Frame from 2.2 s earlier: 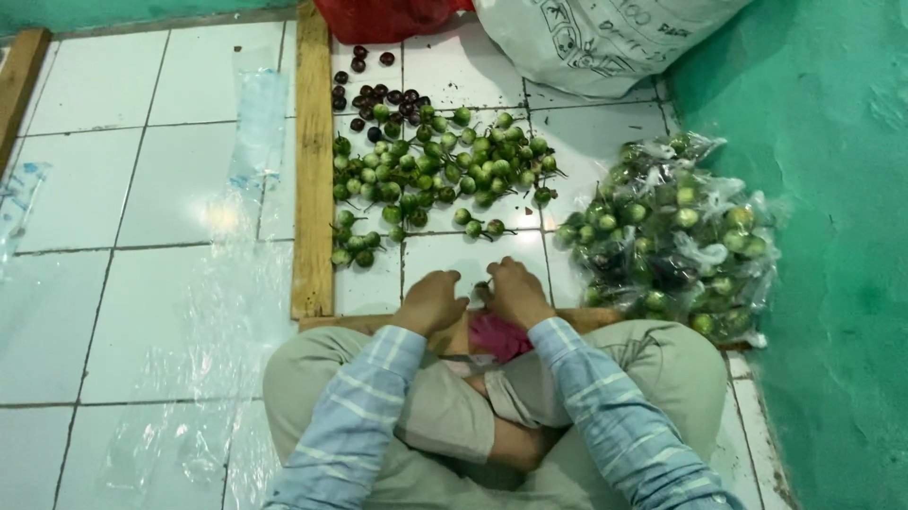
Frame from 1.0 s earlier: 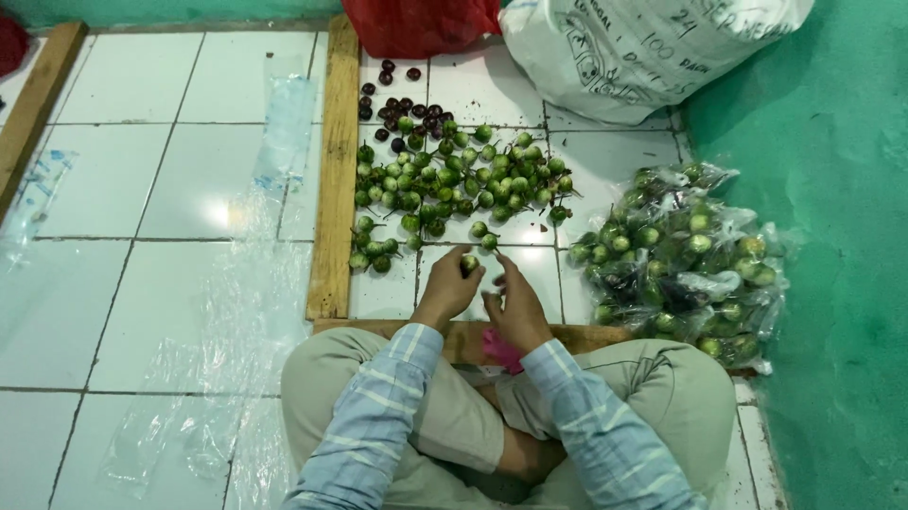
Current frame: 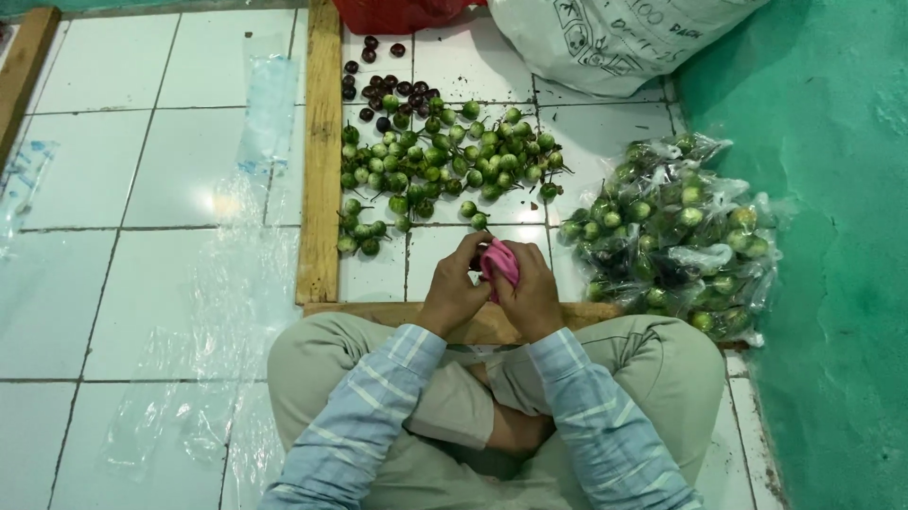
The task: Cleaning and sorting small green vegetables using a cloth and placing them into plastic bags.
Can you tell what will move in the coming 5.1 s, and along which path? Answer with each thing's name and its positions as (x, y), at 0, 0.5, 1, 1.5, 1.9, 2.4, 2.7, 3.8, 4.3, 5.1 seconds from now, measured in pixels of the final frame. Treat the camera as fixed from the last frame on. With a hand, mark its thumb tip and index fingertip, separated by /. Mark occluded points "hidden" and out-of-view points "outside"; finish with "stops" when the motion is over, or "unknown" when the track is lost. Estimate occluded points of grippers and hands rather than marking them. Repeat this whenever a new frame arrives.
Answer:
pink cloth: (499, 264) (518, 248) (533, 257) (501, 257) (517, 256) (503, 253) (512, 255) (539, 254) (518, 258) (507, 280)
small pale green eggplant: (480, 264) (496, 251) (505, 253) (486, 260) (500, 262) (488, 253) (493, 251) (506, 261) (499, 259) (477, 239)
left hand: (483, 283)/(494, 237) (500, 252)/(498, 244) (497, 253)/(506, 253) (493, 263)/(499, 241) (510, 279)/(507, 249) (501, 280)/(499, 245) (500, 283)/(492, 223) (505, 270)/(505, 248) (503, 284)/(506, 234) (481, 250)/(478, 225)
right hand: (494, 264)/(497, 243) (523, 239)/(525, 213) (531, 238)/(523, 244) (493, 260)/(496, 231) (511, 247)/(512, 240) (495, 268)/(503, 226) (500, 250)/(499, 248) (535, 234)/(530, 232) (505, 253)/(507, 257) (493, 299)/(487, 286)

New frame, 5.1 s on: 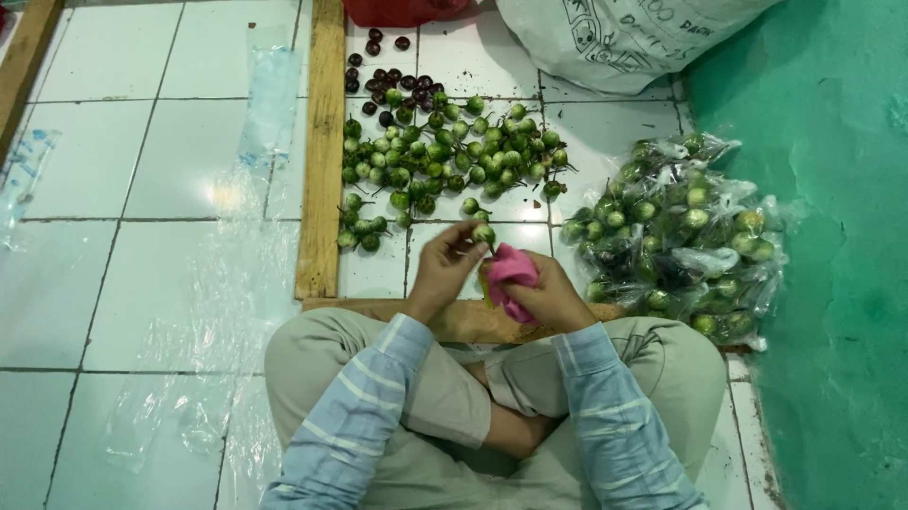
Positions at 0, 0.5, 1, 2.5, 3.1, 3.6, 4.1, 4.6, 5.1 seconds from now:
pink cloth: (512, 278) (535, 265) (546, 256) (546, 208) (532, 224) (540, 213) (529, 226) (514, 234) (525, 234)
small pale green eggplant: (482, 235) (456, 258) hidden hidden hidden hidden hidden hidden hidden
small dark green eggplant: hidden hidden hidden (501, 171) (501, 191) (501, 215) (508, 208) hidden hidden
left hand: (487, 246)/(484, 221) (462, 263)/(453, 251) (467, 279)/(454, 269) (501, 191)/(493, 178) (512, 212)/(517, 213) (487, 208)/(493, 218) (493, 207)/(500, 214) (493, 215)/(499, 207) (504, 228)/(509, 219)
right hand: (498, 296)/(492, 283) (512, 269)/(519, 253) (526, 262)/(534, 249) (530, 213)/(539, 201) (513, 234)/(523, 203) (565, 191)/(543, 184) (523, 213)/(517, 220) (491, 227)/(499, 219) (514, 216)/(517, 228)

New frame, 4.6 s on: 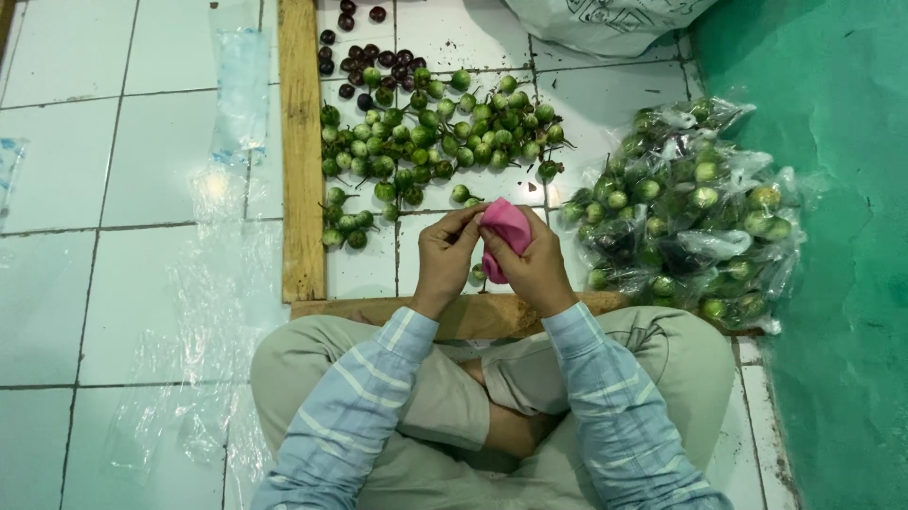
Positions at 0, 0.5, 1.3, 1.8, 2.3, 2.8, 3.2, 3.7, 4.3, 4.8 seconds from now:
pink cloth: (504, 235) (515, 235) (534, 218) (488, 232) (493, 231) (519, 225) (508, 232) (527, 220) (449, 211) (465, 185)
small dark green eggplant: hidden hidden (481, 247) (470, 250) (470, 249) (470, 249) (461, 265) (460, 263) (446, 258) (446, 258)
round green eggplant: hidden hidden hidden hidden hidden hidden hidden hidden (386, 191) (422, 203)
left hand: (480, 213)/(487, 204) (494, 225)/(499, 214) (504, 251)/(499, 233) (475, 224)/(479, 232) (471, 226)/(482, 236) (461, 228)/(461, 237) (457, 247)/(451, 247) (461, 235)/(450, 237) (392, 195)/(379, 188) (462, 185)/(459, 164)
right hand: (478, 230)/(487, 218) (502, 217)/(507, 228) (518, 212)/(523, 199) (478, 245)/(480, 214) (478, 244)/(494, 202) (511, 218)/(515, 217) (496, 230)/(506, 221) (513, 213)/(525, 203) (434, 210)/(444, 191) (467, 177)/(478, 142)

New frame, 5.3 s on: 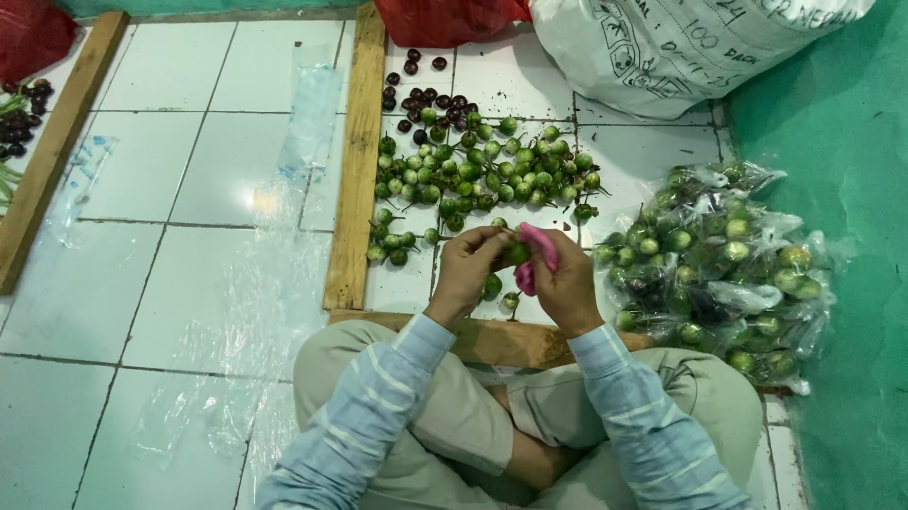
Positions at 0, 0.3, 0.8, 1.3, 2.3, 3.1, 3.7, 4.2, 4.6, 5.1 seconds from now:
pink cloth: (535, 255) (554, 228) (547, 245) (525, 257) (543, 254) (546, 258) (566, 233) (560, 251) (529, 260) (532, 267)
round green eggplant: (515, 252) (502, 240) (515, 252) (516, 250) (518, 244) (521, 267) (521, 255) (533, 259) (514, 249) (494, 254)
left hand: (507, 233)/(507, 230) (485, 227)/(490, 224) (498, 238)/(503, 234) (506, 246)/(508, 254) (515, 255)/(503, 226) (522, 289)/(513, 217) (524, 272)/(526, 237) (537, 275)/(531, 244) (508, 251)/(510, 238) (505, 257)/(494, 244)
right hand: (527, 238)/(518, 241) (581, 214)/(572, 191) (539, 227)/(532, 243) (512, 250)/(522, 226) (536, 241)/(533, 236) (532, 262)/(533, 254) (580, 231)/(560, 228) (535, 243)/(534, 241) (504, 272)/(517, 224) (527, 281)/(536, 263)

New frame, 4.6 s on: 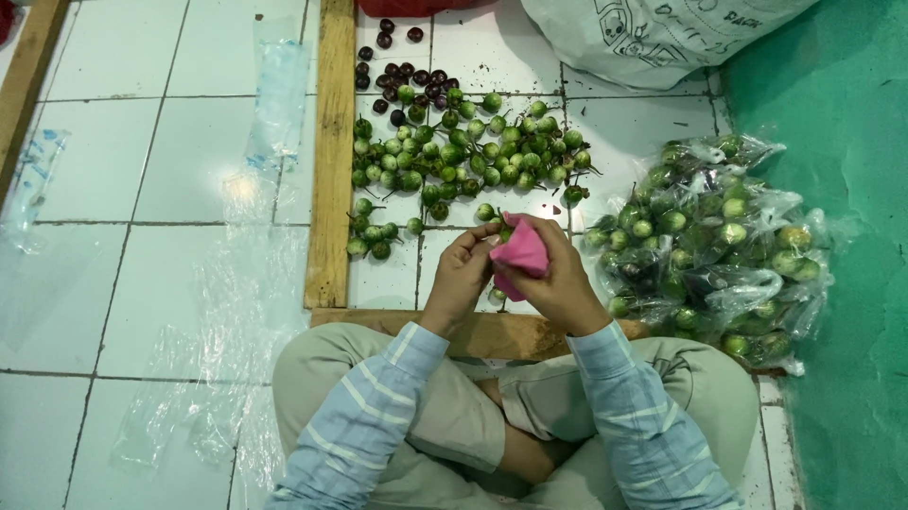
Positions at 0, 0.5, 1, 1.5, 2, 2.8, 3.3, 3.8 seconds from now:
pink cloth: (519, 254) (523, 256) (521, 276) (476, 326) (488, 332) stops
round green eggplant: (504, 238) (482, 242) (462, 272) hidden hidden (444, 277) (444, 277) hidden
small clear plastic bag: hidden hidden hidden hidden hidden (256, 340) (218, 345) (371, 273)
left hand: (497, 240)/(498, 226) (494, 246)/(482, 231) (460, 274)/(452, 271) (457, 280)/(448, 274) (342, 303)/(329, 296) (244, 359)/(245, 354) (197, 346)/(190, 339) (370, 275)/(363, 255)
right hand: (493, 266)/(505, 214) (518, 271)/(527, 252) (515, 292)/(529, 272) (484, 354)/(490, 317) (360, 312)/(367, 292) (251, 339)/(247, 310) (211, 324)/(222, 321) (365, 276)/(369, 282)

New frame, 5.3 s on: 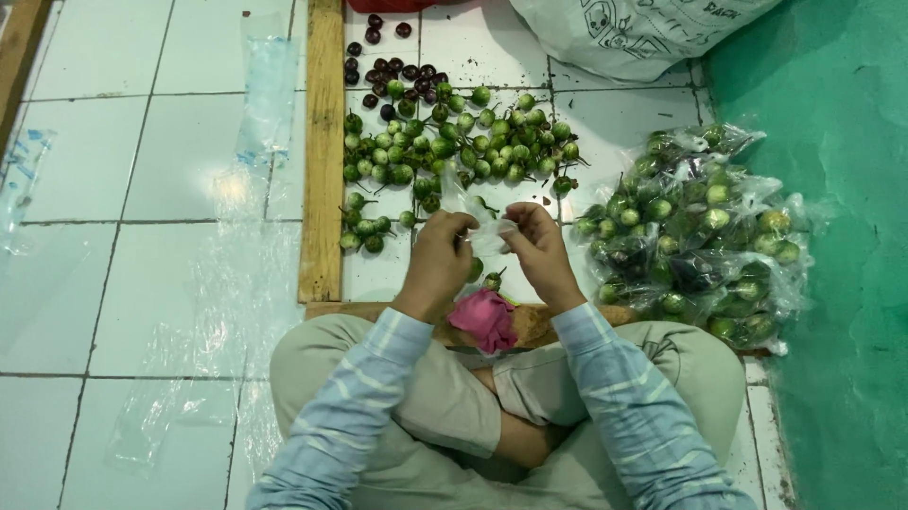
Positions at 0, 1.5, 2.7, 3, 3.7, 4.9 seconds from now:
small dark green eggplant: (474, 268) (473, 236) hidden hidden hidden hidden
small clear plastic bag: (477, 220) (450, 225) (464, 206) (442, 224) (441, 228) (446, 241)
left hand: (465, 240)/(477, 226) (449, 230)/(454, 216) (446, 233)/(455, 216) (416, 215)/(427, 198) (422, 215)/(426, 207) (423, 227)/(430, 223)
right hand: (502, 230)/(507, 211) (485, 216)/(471, 211) (480, 222)/(490, 213) (451, 266)/(456, 254) (439, 288)/(437, 263) (477, 220)/(470, 208)

